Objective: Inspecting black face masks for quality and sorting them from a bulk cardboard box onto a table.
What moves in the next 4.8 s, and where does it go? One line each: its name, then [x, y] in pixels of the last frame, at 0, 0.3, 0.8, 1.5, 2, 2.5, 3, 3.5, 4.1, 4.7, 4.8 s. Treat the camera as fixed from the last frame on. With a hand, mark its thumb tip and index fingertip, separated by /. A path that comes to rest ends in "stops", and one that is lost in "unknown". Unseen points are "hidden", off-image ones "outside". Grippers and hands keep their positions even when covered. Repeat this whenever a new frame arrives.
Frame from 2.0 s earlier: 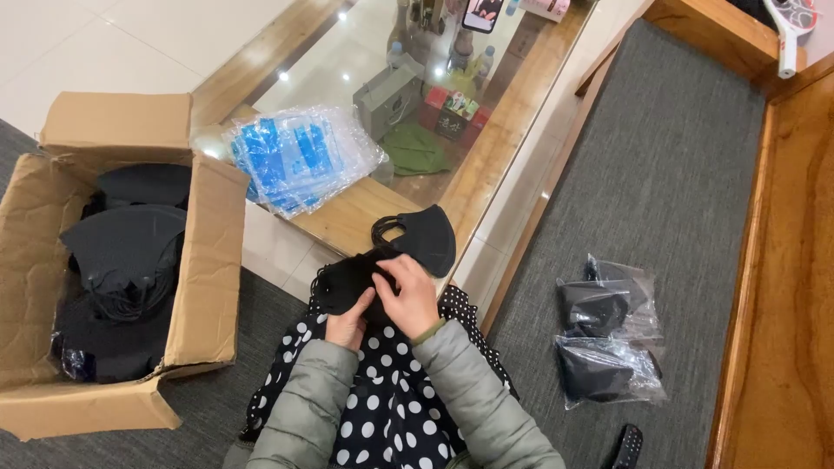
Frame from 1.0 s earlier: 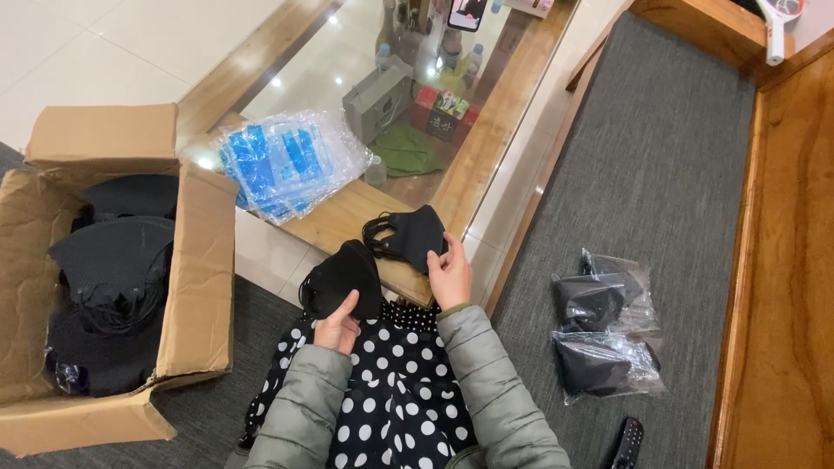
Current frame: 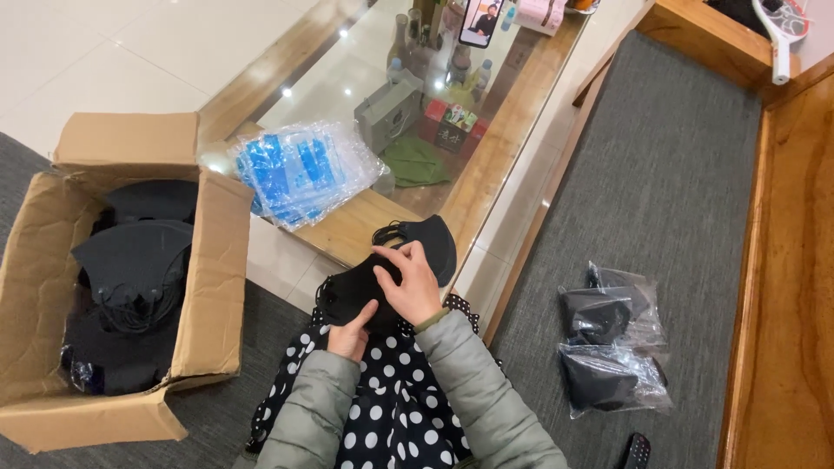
black face mask: [356, 289] [355, 291] [357, 291] [359, 279] [419, 243] [421, 243] [419, 242] [425, 244] [425, 244] hidden hidden
black face mask: hidden hidden hidden hidden [353, 284] [355, 286] [357, 287] [356, 289] [361, 280] [417, 243] [418, 244]
left hand: [379, 297]/[358, 278] [380, 297]/[360, 278] [382, 297]/[358, 278] [371, 293]/[357, 279] [363, 293]/[358, 287] [363, 294]/[357, 287] [369, 294]/[356, 281] [378, 297]/[358, 277] [377, 297]/[361, 280] [361, 298]/[353, 288] [361, 297]/[353, 287]
right hand: [377, 268]/[374, 249] [383, 288]/[377, 277] [388, 285]/[390, 268] [391, 293]/[377, 285] [442, 262]/[451, 248] [439, 262]/[442, 243] [440, 263]/[442, 243] [376, 266]/[372, 251] [383, 296]/[381, 289] [440, 259]/[450, 251] [442, 256]/[459, 241]

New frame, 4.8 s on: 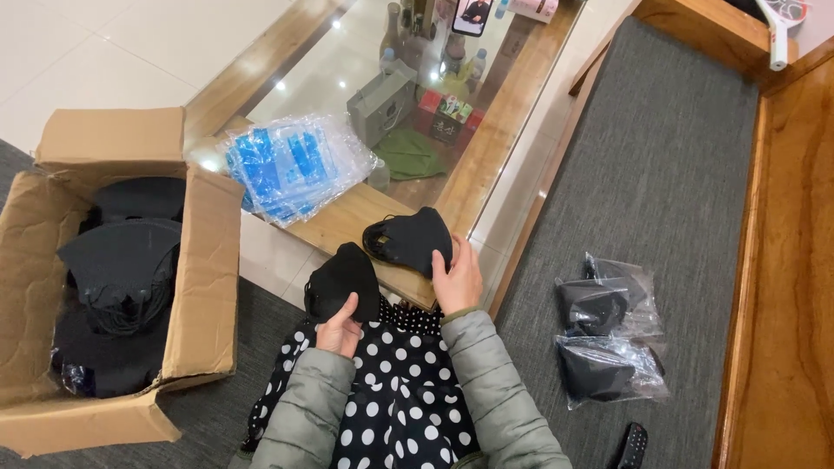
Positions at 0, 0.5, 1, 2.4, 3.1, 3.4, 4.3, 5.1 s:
black face mask: [343, 283] [348, 285] [354, 288] [409, 236] [414, 239] [414, 239] [418, 242] hidden
black face mask: hidden hidden hidden [344, 289] [351, 287] [352, 292] [350, 291] [419, 238]
right hand: [438, 251]/[455, 236] [418, 256]/[428, 236] [393, 262]/[396, 239] [425, 252]/[432, 244] [434, 254]/[439, 235] [433, 254]/[439, 235] [368, 290]/[369, 278] [439, 246]/[447, 236]

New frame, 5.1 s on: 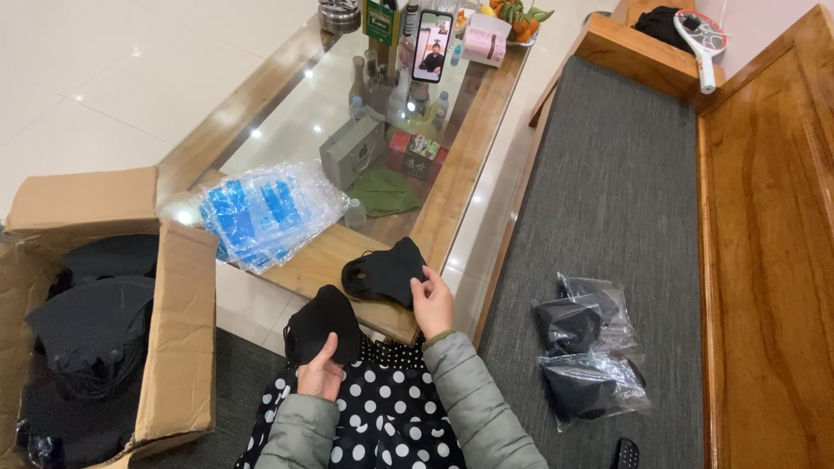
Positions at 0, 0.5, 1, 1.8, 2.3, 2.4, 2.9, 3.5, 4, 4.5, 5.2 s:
black face mask: [323, 324] [328, 325] [331, 329] [331, 320] [353, 284] [380, 267] [386, 273] [392, 272] [392, 272] [392, 272] hidden
black face mask: hidden hidden hidden hidden [324, 329] [323, 326] [326, 325] [327, 324] [324, 332] [332, 315] [389, 273]
left hand: [335, 337]/[330, 329] [337, 335]/[330, 323] [341, 336]/[330, 321] [337, 334]/[331, 318] [340, 338]/[316, 361] [336, 339]/[327, 327] [337, 338]/[326, 321] [343, 328]/[330, 321] [348, 340]/[340, 327] [346, 338]/[332, 349] [336, 339]/[328, 332]
right hand: [414, 278]/[421, 267] [409, 284]/[412, 261] [404, 280]/[406, 261] [349, 341]/[349, 330] [379, 298]/[381, 289] [399, 281]/[405, 272] [407, 286]/[409, 267] [406, 286]/[409, 267] [339, 313]/[342, 303] [355, 330]/[355, 321] [413, 286]/[418, 273]

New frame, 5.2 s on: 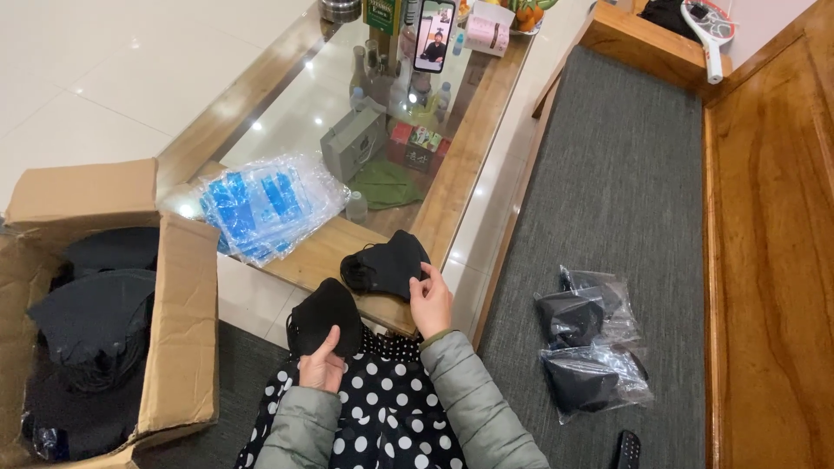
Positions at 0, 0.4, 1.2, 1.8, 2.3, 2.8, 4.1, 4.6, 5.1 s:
black face mask: [326, 318] [327, 318] [335, 319] [329, 312] [388, 263] [389, 265] [395, 266] [395, 266] hidden
black face mask: hidden hidden hidden hidden [323, 318] [327, 318] [333, 326] [330, 314] [383, 257]
left hand: [337, 331]/[329, 323] [336, 329]/[324, 312] [350, 319]/[332, 307] [343, 331]/[333, 312] [332, 329]/[328, 322] [337, 329]/[332, 320] [350, 335]/[334, 311] [343, 331]/[333, 315] [331, 331]/[324, 318]
right hand: [415, 278]/[419, 265] [411, 279]/[413, 259] [372, 289]/[367, 273] [354, 331]/[353, 323] [407, 277]/[412, 266] [413, 279]/[413, 260] [352, 301]/[347, 293] [355, 330]/[354, 325] [396, 273]/[402, 263]

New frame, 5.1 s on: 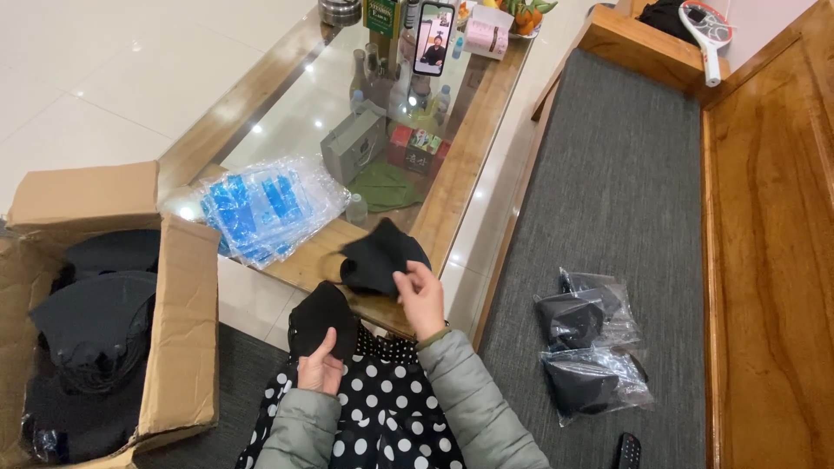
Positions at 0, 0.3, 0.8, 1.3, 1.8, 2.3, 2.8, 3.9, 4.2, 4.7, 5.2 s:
black face mask: [325, 319] [326, 319] [328, 319] [328, 320] [331, 321] [334, 321] [326, 320] [386, 265] stops
left hand: [332, 332]/[324, 319] [336, 332]/[324, 317] [337, 332]/[324, 315] [337, 333]/[330, 324] [337, 329]/[327, 312] [349, 326]/[330, 310] [344, 335]/[334, 326] [333, 330]/[331, 324] [335, 332]/[332, 326] [337, 330]/[315, 353] [338, 328]/[333, 314]
right hand: [396, 273]/[403, 264] [413, 275]/[421, 257] [410, 277]/[409, 256] [412, 277]/[409, 254] [411, 277]/[409, 255] [376, 287]/[367, 271] [342, 322]/[338, 312] [409, 279]/[414, 270] [409, 283]/[416, 259] stops

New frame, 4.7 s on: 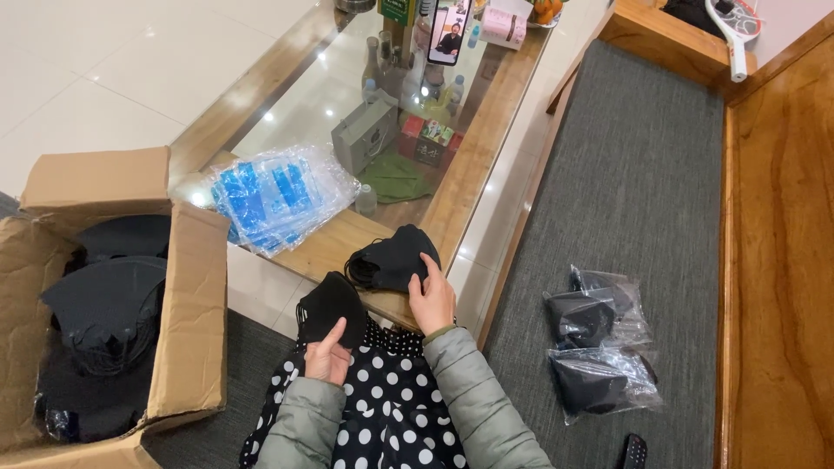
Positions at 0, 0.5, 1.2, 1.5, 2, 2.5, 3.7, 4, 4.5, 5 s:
black face mask: [332, 309] [336, 308] [336, 309] [337, 303] [390, 254] [397, 256] [404, 260] [404, 260] [404, 260] hidden
black face mask: hidden hidden hidden hidden [328, 309] [332, 309] [338, 313] [338, 316] [335, 305] [391, 255]
left hand: [345, 322]/[323, 343] [346, 320]/[342, 305] [349, 321]/[340, 305] [350, 325]/[347, 311] [342, 320]/[335, 335] [343, 322]/[339, 333] [356, 327]/[345, 302] [354, 325]/[343, 304] stops
right hand: [416, 275]/[420, 254] [417, 273]/[423, 253] [357, 325]/[357, 313] [358, 322]/[355, 316] [410, 267]/[418, 251] [416, 272]/[426, 247] [353, 300]/[353, 276] [355, 304]/[353, 294] [360, 319]/[359, 309] [406, 271]/[413, 260]

